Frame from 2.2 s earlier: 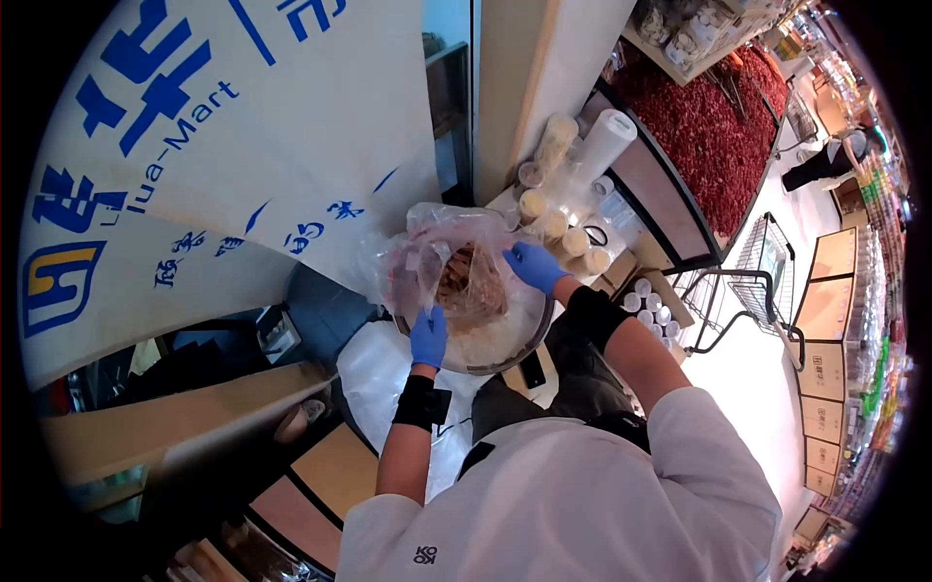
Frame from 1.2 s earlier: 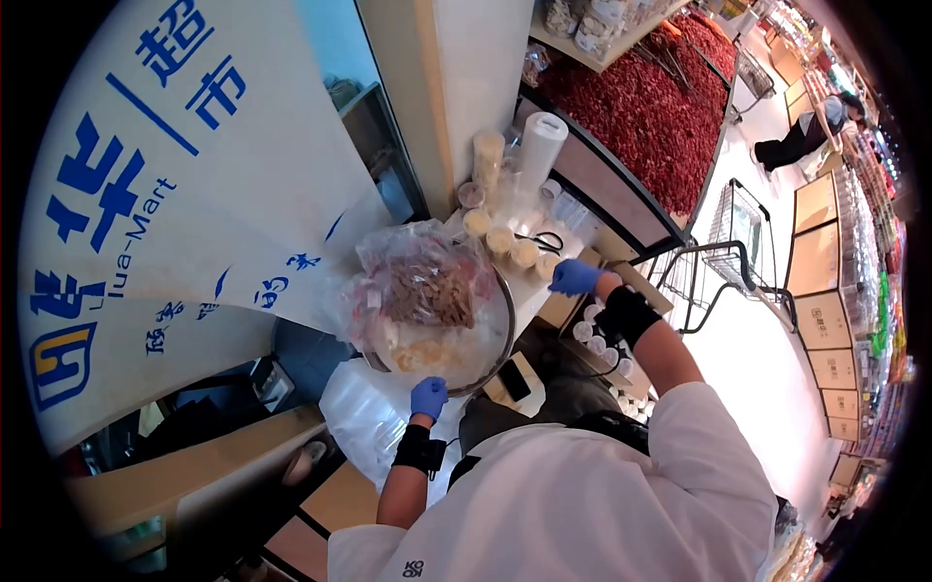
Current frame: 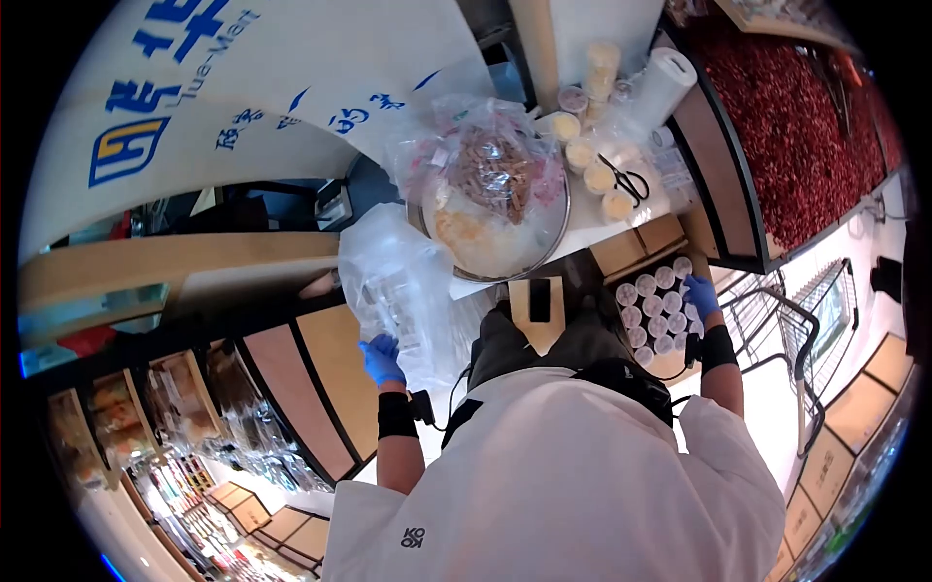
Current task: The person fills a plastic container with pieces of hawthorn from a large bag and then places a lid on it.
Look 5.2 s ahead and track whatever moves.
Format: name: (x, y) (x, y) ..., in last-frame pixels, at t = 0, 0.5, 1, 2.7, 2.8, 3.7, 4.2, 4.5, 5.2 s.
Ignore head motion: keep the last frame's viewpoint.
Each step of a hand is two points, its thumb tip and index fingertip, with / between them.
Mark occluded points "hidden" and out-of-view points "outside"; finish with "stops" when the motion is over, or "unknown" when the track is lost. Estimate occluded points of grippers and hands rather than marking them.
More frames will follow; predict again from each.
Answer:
clear plastic jar: hidden hidden hidden hidden hidden (471, 230) (453, 230) (471, 268) (728, 306)
left hand: (362, 336)/(381, 331) (407, 339)/(387, 350) (410, 318)/(410, 331) unknown
right hand: (682, 271)/(681, 278) (697, 269)/(696, 278) (689, 291)/(687, 298) (490, 331)/(485, 250) (476, 348)/(457, 294) (480, 280)/(491, 229) (469, 291)/(486, 255) (474, 306)/(489, 257) (713, 300)/(741, 296)

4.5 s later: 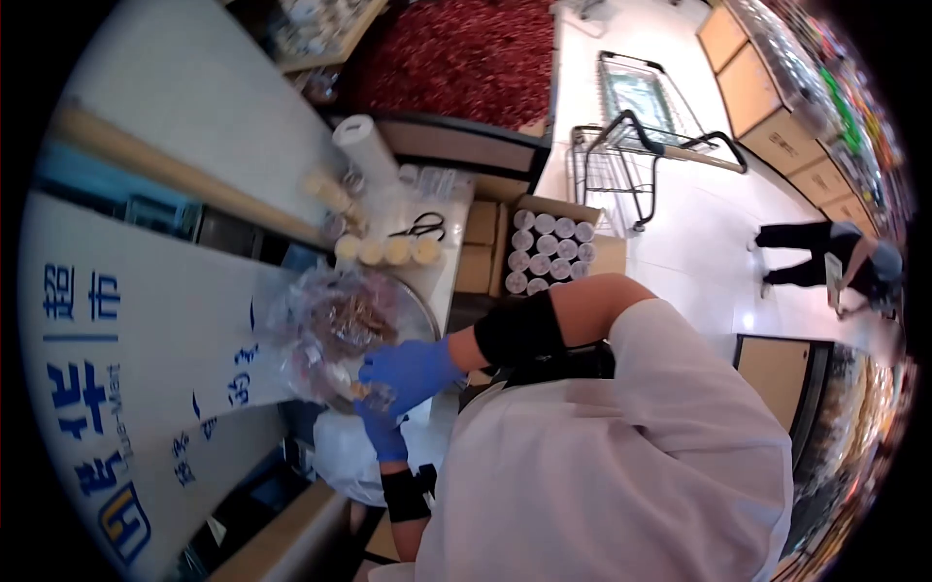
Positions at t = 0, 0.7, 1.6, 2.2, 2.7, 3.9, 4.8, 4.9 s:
clear plastic jar: (374, 396) (560, 198) (613, 219) hidden hidden (602, 229) (463, 291) (448, 299)
left hand: (371, 401)/(370, 386) (380, 391)/(384, 393) (413, 392)/(414, 387) (413, 382)/(404, 376) (410, 337)/(402, 334) (424, 354)/(421, 356) (405, 381)/(397, 373) (407, 389)/(393, 380)
right hand: (393, 413)/(369, 377) (532, 214)/(547, 184) (619, 306)/(629, 302) (611, 283)/(625, 279) (631, 297)/(643, 295) (596, 249)/(608, 229) (480, 310)/(451, 272) (461, 316)/(434, 278)

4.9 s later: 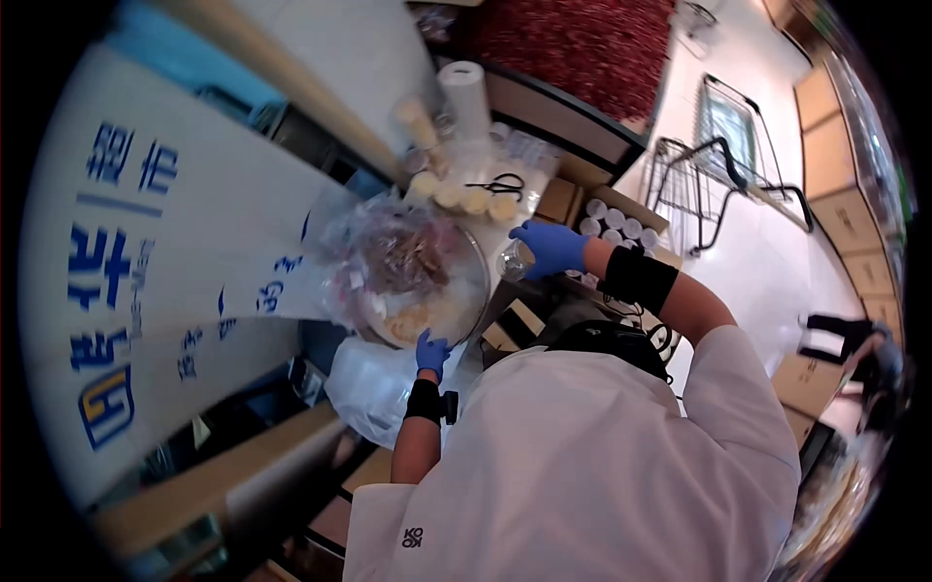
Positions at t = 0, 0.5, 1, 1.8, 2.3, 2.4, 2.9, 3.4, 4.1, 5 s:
clear plastic jar: (515, 259) (462, 303) (457, 299) (457, 287) (460, 294) stops
left hand: (443, 337)/(431, 326) (433, 340)/(422, 334) (443, 341)/(435, 338) (431, 330)/(428, 327) (429, 329)/(426, 322) (429, 328)/(427, 322) (436, 327)/(433, 320) (441, 328)/(436, 320) (452, 357)/(444, 353) unknown
right hand: (529, 277)/(511, 234) (472, 318)/(454, 282) (464, 310)/(444, 278) (464, 299)/(443, 273) (465, 306)/(446, 281) (465, 307)/(446, 282) (468, 309)/(450, 286) (470, 315)/(449, 280) (516, 283)/(518, 284) unknown

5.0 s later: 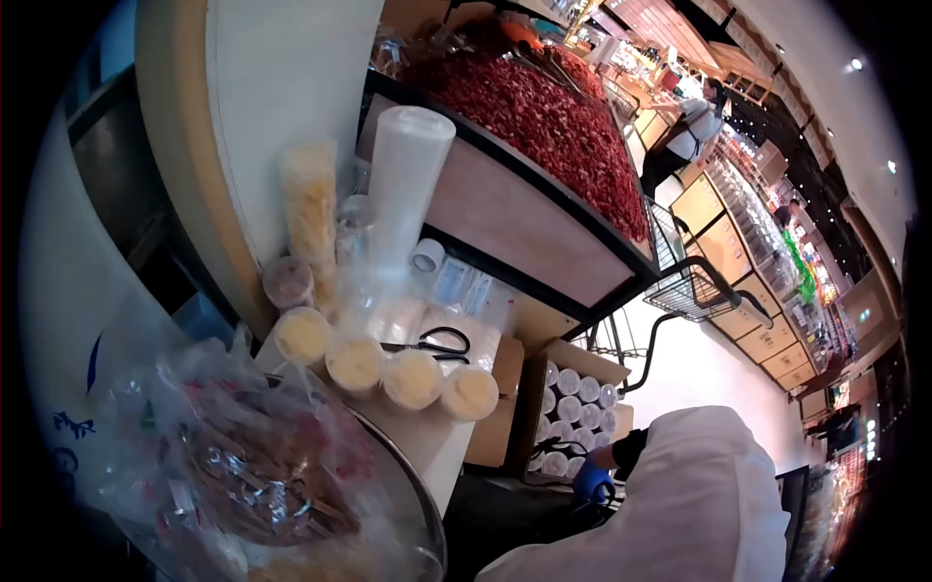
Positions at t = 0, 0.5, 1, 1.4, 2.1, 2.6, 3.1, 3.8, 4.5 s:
large clear bag of hawthorn strips: (248, 458) (248, 458) (248, 458) (248, 458) (245, 503) (238, 496) (239, 508) stops
clear plastic jar: (410, 562) (410, 562) (410, 562) (410, 562) (410, 562) (410, 562) outside (340, 568) outside
small bunch of hawthorn strips: hidden hidden hidden hidden hidden hidden (275, 454) outside outside

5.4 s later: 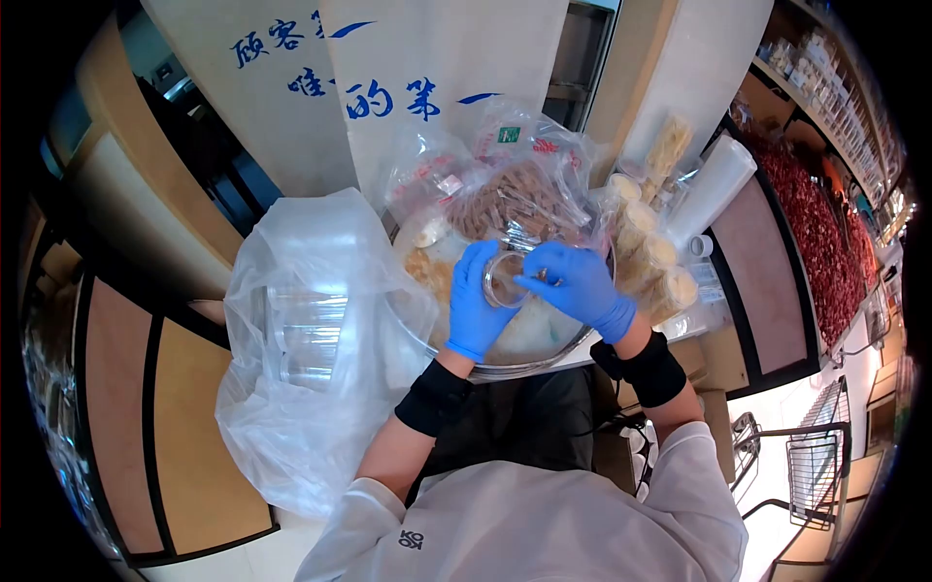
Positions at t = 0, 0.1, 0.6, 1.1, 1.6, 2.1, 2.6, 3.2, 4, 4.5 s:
clear plastic jar: (505, 279) (509, 281) (517, 292) (512, 289) (514, 292) (506, 291) (502, 289) (508, 284) (521, 294) (526, 300)
small bunch of hawthorn strips: hidden hidden hidden hidden hidden (554, 196) (598, 200) (519, 280) hidden hidden
left hand: (523, 290)/(494, 243) (522, 293)/(499, 244) (529, 298)/(507, 252) (527, 295)/(500, 246) (528, 304)/(494, 259) (526, 299)/(488, 255) (524, 295)/(485, 253) (521, 291)/(501, 248) (523, 296)/(535, 257) (522, 298)/(537, 264)
right hand: (527, 277)/(533, 269) (524, 289)/(529, 284) (586, 191)/(586, 188) (548, 202)/(551, 197) (547, 202)/(551, 195) (539, 204)/(553, 194) (586, 204)/(598, 187) (526, 291)/(524, 283) (542, 314)/(535, 308) (534, 315)/(528, 305)

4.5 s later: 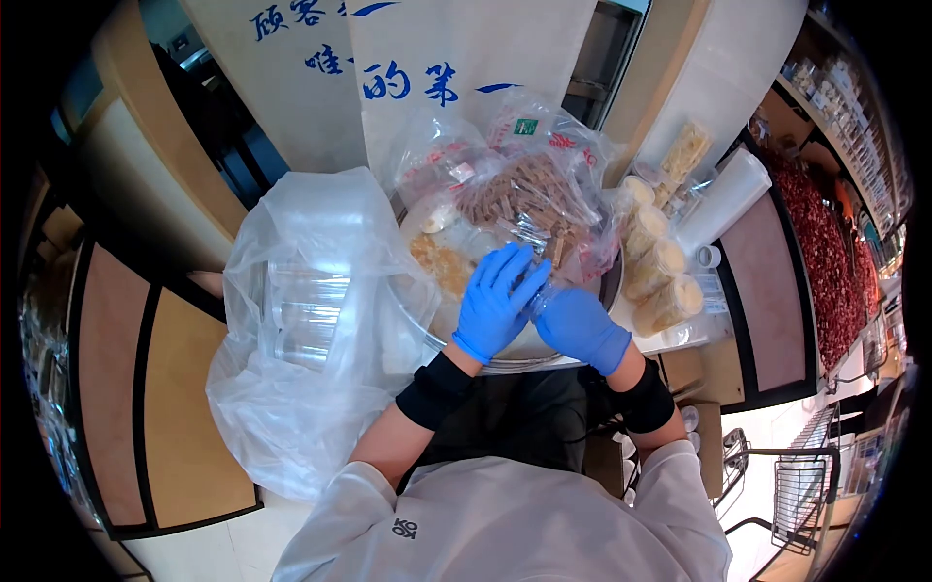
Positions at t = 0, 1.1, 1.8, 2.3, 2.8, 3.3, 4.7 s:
clear plastic jar: (533, 294) (534, 283) (536, 288) (522, 274) (522, 276) (526, 283) (527, 299)
small bunch of hawthorn strips: hidden hidden hidden (604, 181) (528, 274) hidden hidden
left hand: (528, 292)/(548, 258) (543, 296)/(526, 243) (544, 302)/(537, 253) (532, 285)/(508, 236) (538, 294)/(518, 239) (537, 300)/(526, 244) (540, 313)/(552, 261)
right hand: (539, 311)/(534, 300) (575, 212)/(570, 209) (567, 210)/(569, 205) (595, 187)/(596, 179) (532, 279)/(525, 267) (534, 288)/(528, 273) (537, 322)/(522, 307)

